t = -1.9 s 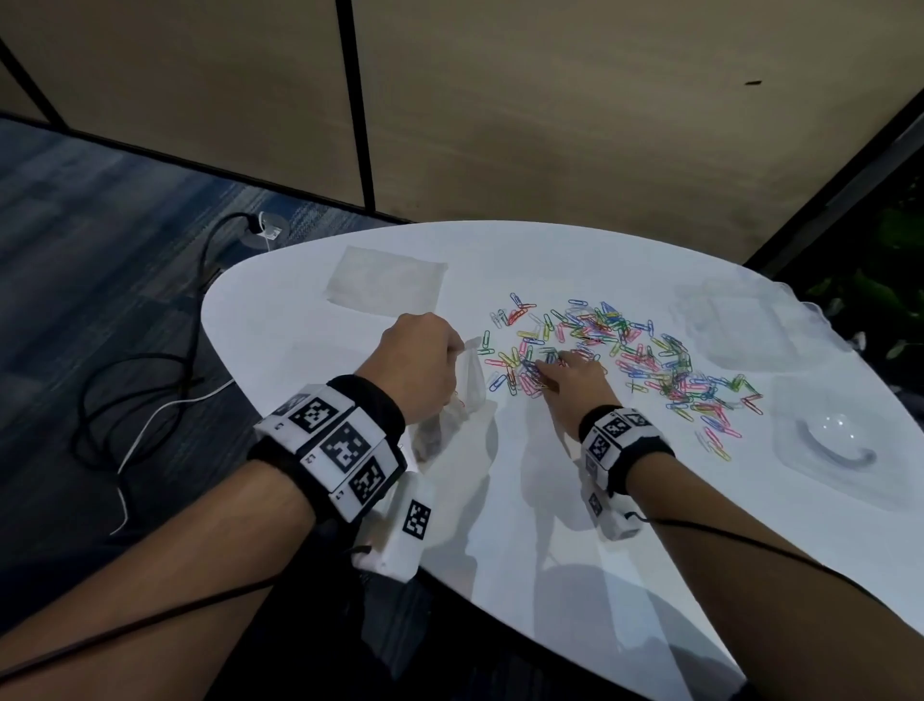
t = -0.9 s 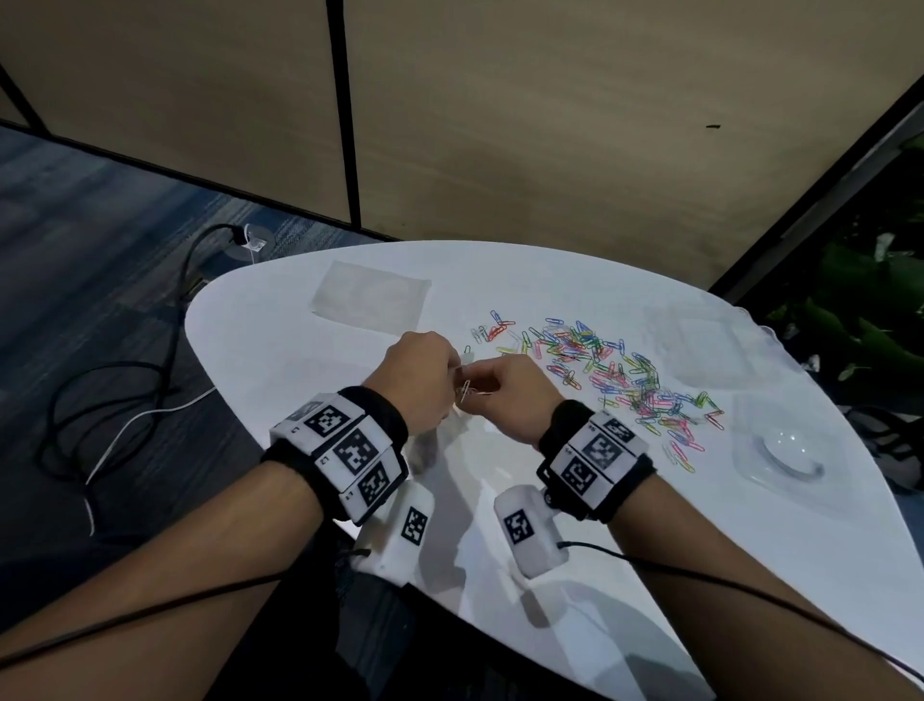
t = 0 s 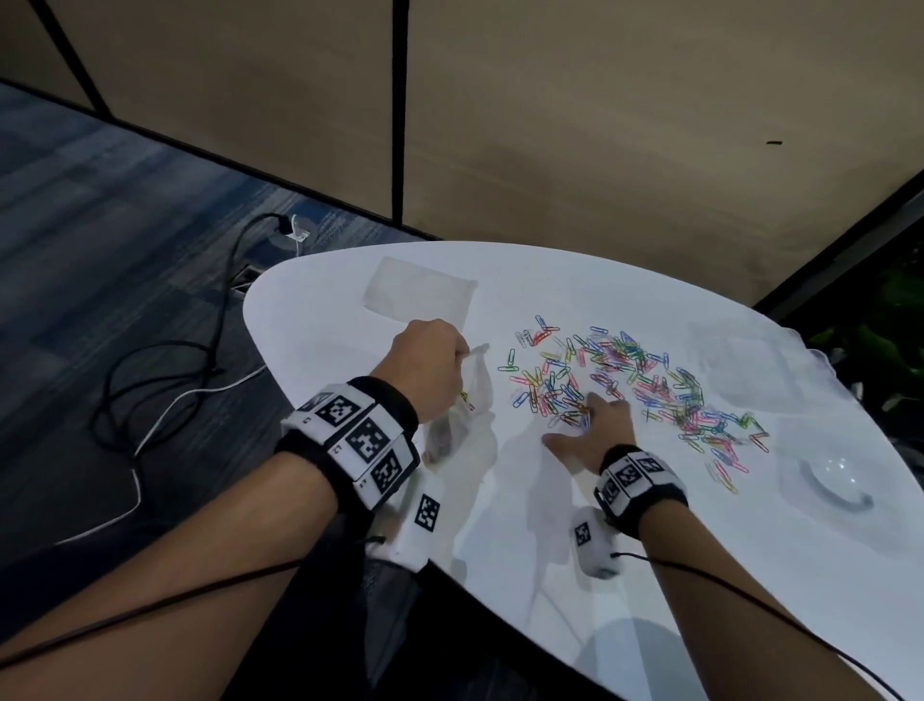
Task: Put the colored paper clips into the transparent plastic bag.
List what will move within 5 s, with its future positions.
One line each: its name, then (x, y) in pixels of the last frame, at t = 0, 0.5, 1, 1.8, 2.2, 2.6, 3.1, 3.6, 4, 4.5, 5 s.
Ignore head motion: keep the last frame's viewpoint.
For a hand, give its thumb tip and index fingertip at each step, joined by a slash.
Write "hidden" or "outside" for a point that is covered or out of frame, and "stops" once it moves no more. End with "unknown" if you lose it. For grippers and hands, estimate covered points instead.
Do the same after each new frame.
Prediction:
transparent plastic bag: (462, 411) (461, 404) (468, 408) (463, 390) (464, 393) (464, 398) (468, 400) (450, 428) (466, 402) (470, 401) (485, 405)
left hand: (440, 356)/(446, 383) (444, 355)/(456, 380) (447, 362)/(463, 387) (438, 352)/(447, 371) (443, 352)/(453, 371) (443, 359)/(458, 380) (446, 360)/(456, 379) (452, 362)/(470, 388) (436, 364)/(447, 379) (449, 357)/(456, 387) (459, 364)/(467, 387)
right hand: (546, 436)/(589, 399) (556, 409)/(544, 410) (520, 361)/(511, 358) (537, 343)/(515, 341) (511, 410)/(504, 377) (557, 425)/(549, 421) (557, 353)/(557, 349) (485, 378)/(467, 372) (513, 430)/(499, 400) (600, 404)/(588, 372) (612, 398)/(605, 401)

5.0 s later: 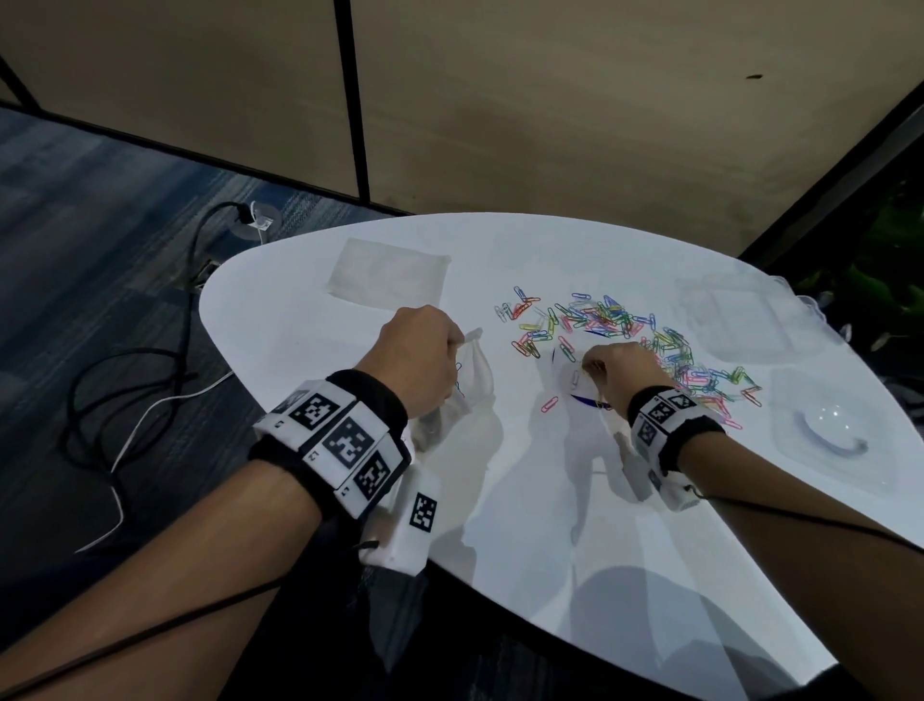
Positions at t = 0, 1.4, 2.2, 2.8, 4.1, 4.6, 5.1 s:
transparent plastic bag: (461, 390) (565, 429) (586, 436) (570, 441) (582, 422) (572, 423) (555, 440)
left hand: (430, 349)/(438, 374) (556, 371)/(560, 394) (588, 373)/(597, 400) (587, 358)/(591, 387) (568, 362)/(578, 391) (567, 361)/(579, 385) (557, 359)/(567, 383)
right hand: (598, 366)/(591, 371) (693, 387)/(694, 385) (683, 358)/(675, 354) (620, 388)/(608, 377) (646, 407)/(646, 366) (649, 391)/(648, 387) (587, 392)/(578, 376)

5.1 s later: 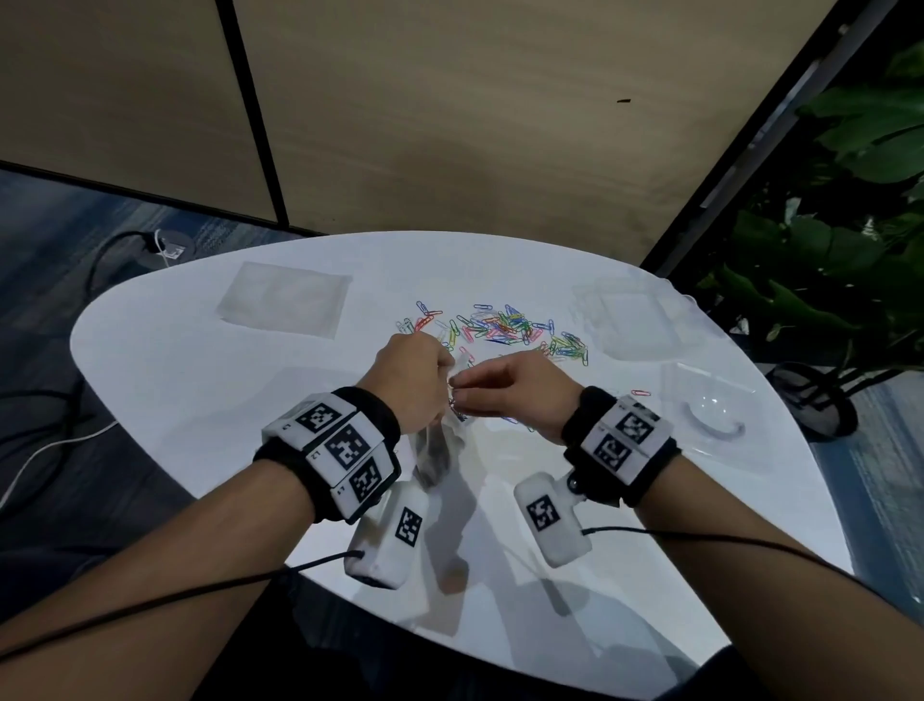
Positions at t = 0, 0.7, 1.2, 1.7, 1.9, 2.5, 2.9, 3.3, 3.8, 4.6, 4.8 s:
transparent plastic bag: (435, 448) (439, 425) (437, 429) (436, 426) (433, 442) (437, 422) (419, 414) (409, 411) (412, 412) (391, 408) (381, 407)
left hand: (431, 368)/(445, 391) (423, 369)/(446, 376) (426, 363)/(446, 364) (425, 372)/(440, 398) (431, 374)/(446, 393) (425, 363)/(446, 382) (397, 357)/(418, 374) (387, 356)/(402, 369) (392, 358)/(413, 364) (369, 349)/(393, 354) (364, 350)/(389, 351)
right hand: (460, 398)/(455, 384) (548, 360)/(587, 352) (549, 361)/(542, 363) (505, 359)/(503, 349) (457, 394)/(454, 384) (500, 373)/(472, 365) (560, 452)/(583, 406) (500, 402)/(508, 368) (517, 382)/(518, 383) (512, 339)/(518, 333) (511, 337)/(529, 323)

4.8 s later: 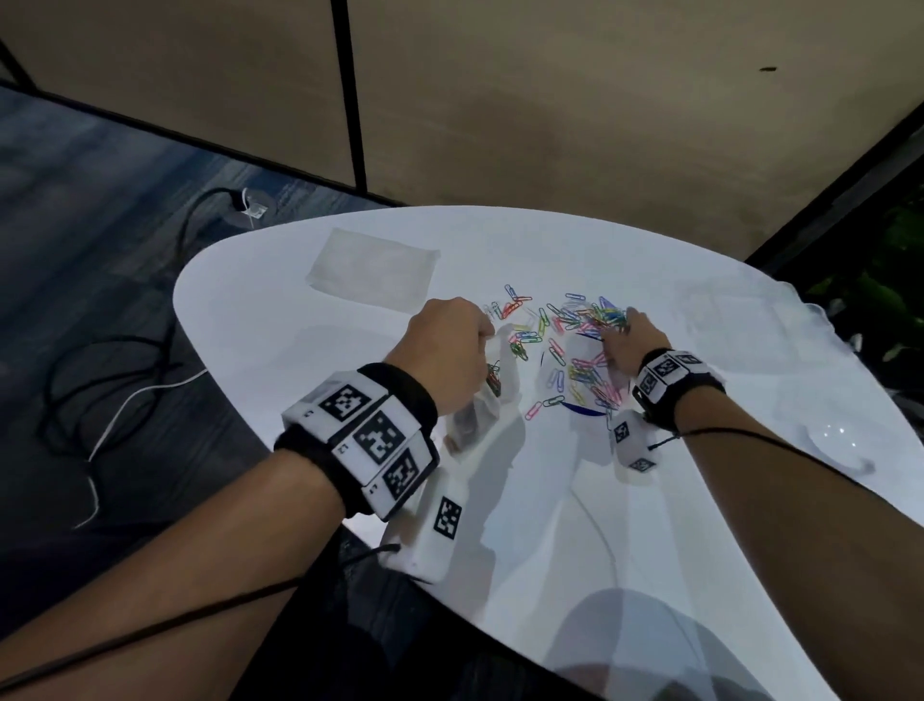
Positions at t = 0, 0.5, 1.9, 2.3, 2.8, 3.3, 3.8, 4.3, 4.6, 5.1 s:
transparent plastic bag: (479, 400) (485, 402) (487, 435) (497, 409) (497, 408) (506, 408) (501, 441) (506, 416) stops
left hand: (469, 338)/(491, 340) (475, 338)/(496, 349) (506, 355)/(527, 379) (494, 344)/(514, 344) (493, 345)/(510, 341) (499, 350)/(516, 349) (516, 361)/(532, 386) (504, 355)/(524, 356) (501, 356)/(523, 355) (497, 355)/(515, 353)
right hand: (605, 333)/(624, 318) (598, 335)/(589, 332) (531, 391)/(509, 396) (602, 348)/(575, 341) (603, 382)/(588, 366) (608, 347)/(603, 344) (529, 388)/(519, 374) (617, 429)/(626, 386) (577, 402)/(606, 366) (581, 366)/(570, 367)

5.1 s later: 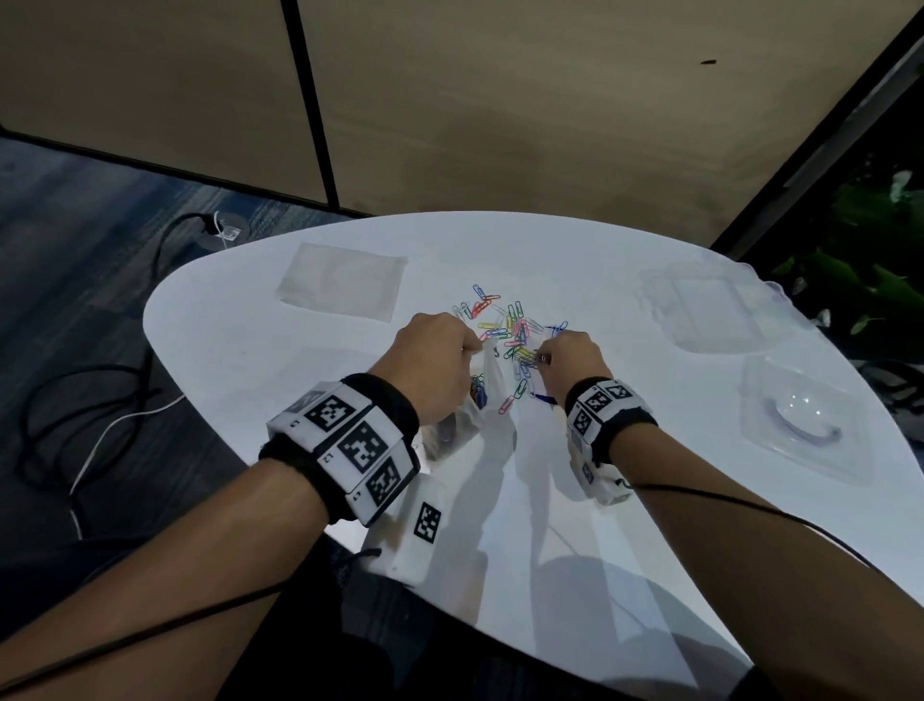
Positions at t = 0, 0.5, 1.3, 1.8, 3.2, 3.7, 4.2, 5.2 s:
transparent plastic bag: (469, 409) (465, 401) (432, 425) (415, 396) (402, 419) (395, 391) (397, 386) (423, 407)
colored paper clips: (514, 344) (514, 344) (514, 344) (514, 344) (514, 344) (514, 344) (514, 344) (440, 335)
left hand: (458, 349)/(478, 347) (451, 349)/(474, 345) (433, 349)/(457, 347) (390, 344)/(418, 337) (401, 344)/(412, 368) (373, 340)/(400, 329) (375, 335)/(403, 327) (417, 339)/(439, 363)
right hand: (551, 358)/(541, 360) (519, 321)/(506, 322) (480, 382)/(460, 404) (547, 352)/(554, 328) (429, 370)/(414, 356) (488, 287)/(483, 289) (464, 336)/(460, 316) (444, 352)/(442, 345)

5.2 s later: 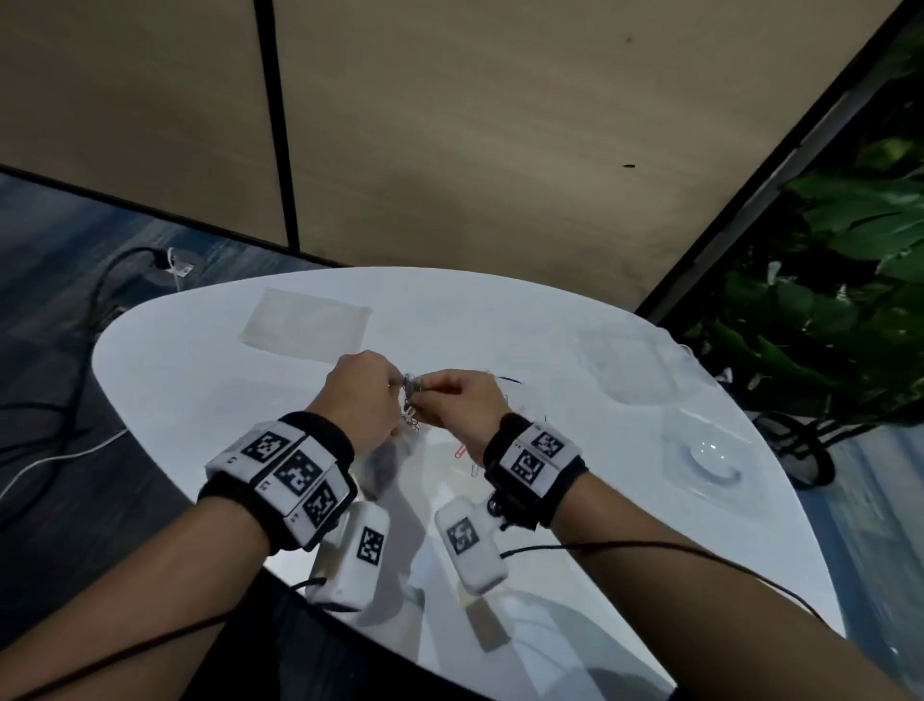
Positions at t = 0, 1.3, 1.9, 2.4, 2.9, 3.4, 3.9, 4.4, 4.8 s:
transparent plastic bag: (390, 451) (380, 438) (417, 451) (410, 440) (400, 435) (404, 435) (408, 435) (394, 459) (404, 433)
colored paper clips: (413, 386) hidden (471, 458) stops
left hand: (387, 387)/(406, 410) (365, 390)/(384, 382) (411, 402)/(430, 403) (398, 390)/(419, 393) (382, 388)/(397, 385) (394, 396)/(406, 382) (390, 393)/(409, 383) (395, 397)/(414, 401) (384, 392)/(402, 383)
right hand: (411, 400)/(409, 393) (479, 457)/(470, 447) (464, 397)/(463, 384) (454, 391)/(443, 391) (491, 439)/(480, 411) (490, 477)/(481, 471) (477, 397)/(472, 388) (420, 417)/(410, 436) (483, 392)/(452, 388)

